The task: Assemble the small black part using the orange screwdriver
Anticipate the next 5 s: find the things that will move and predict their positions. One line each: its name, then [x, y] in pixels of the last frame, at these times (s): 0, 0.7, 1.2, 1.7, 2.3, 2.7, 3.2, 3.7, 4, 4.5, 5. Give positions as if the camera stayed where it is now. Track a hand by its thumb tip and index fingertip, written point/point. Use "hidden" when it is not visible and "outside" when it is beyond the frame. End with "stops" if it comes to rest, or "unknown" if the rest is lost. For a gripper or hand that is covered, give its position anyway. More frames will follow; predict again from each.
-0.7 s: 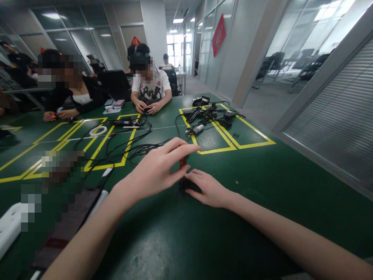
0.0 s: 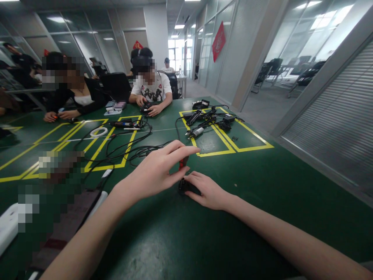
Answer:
orange and black screwdriver: [182, 165] [183, 164] [183, 163] [183, 162] [184, 163] [181, 162] [182, 159] [182, 160] [181, 162] [179, 162] [178, 158]
left hand: [185, 166]/[200, 153] [184, 169]/[202, 147] [185, 169]/[198, 148] [186, 168]/[199, 146] [186, 170]/[200, 146] [185, 168]/[196, 146] [184, 166]/[199, 142] [183, 167]/[199, 141] [185, 168]/[197, 144] [184, 167]/[193, 150] [186, 164]/[193, 147]

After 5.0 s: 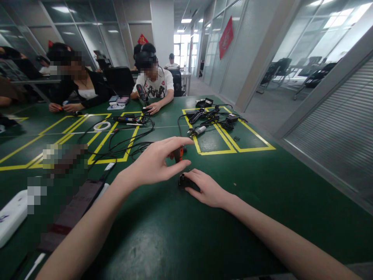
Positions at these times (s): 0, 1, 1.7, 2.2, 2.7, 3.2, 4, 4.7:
left hand: [187, 161]/[194, 145] [185, 159]/[200, 140] [187, 161]/[194, 148] [186, 162]/[192, 150] [185, 161]/[194, 146] [181, 157]/[194, 149] [179, 161]/[196, 142] [184, 163]/[198, 146]

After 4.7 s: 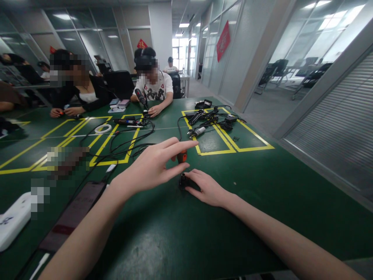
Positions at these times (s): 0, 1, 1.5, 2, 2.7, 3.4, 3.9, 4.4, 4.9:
left hand: [185, 163]/[198, 146] [186, 164]/[201, 144] [183, 163]/[199, 134] [185, 162]/[196, 140] [185, 162]/[196, 138] [184, 161]/[196, 140] [182, 162]/[196, 145] [181, 163]/[198, 141] [180, 157]/[199, 137]

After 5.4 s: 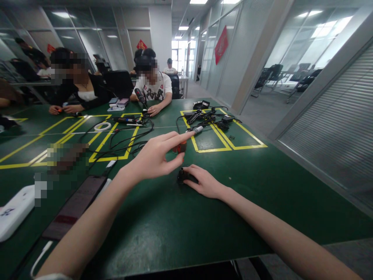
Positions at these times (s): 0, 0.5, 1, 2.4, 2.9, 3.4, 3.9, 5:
orange and black screwdriver: [181, 149] [181, 149] [178, 151] [179, 158] [178, 155] stops
left hand: [182, 153]/[197, 136] [182, 153]/[197, 136] [181, 153]/[196, 139] [182, 156]/[198, 150] [186, 154]/[191, 145] [189, 154]/[195, 148] [186, 154]/[195, 146] [181, 157]/[191, 150]

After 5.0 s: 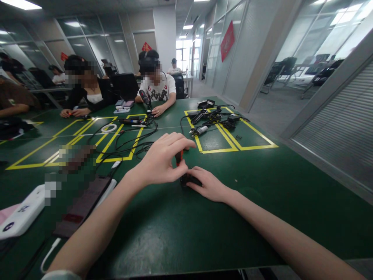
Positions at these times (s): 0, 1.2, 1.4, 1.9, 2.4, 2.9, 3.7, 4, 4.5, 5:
left hand: [184, 158]/[194, 151] [184, 157]/[203, 146] [183, 155]/[202, 144] [185, 158]/[202, 147] [189, 157]/[201, 149] [188, 157]/[201, 148] [185, 156]/[203, 145] [183, 157]/[203, 147] [184, 156]/[203, 144] [185, 156]/[201, 144]

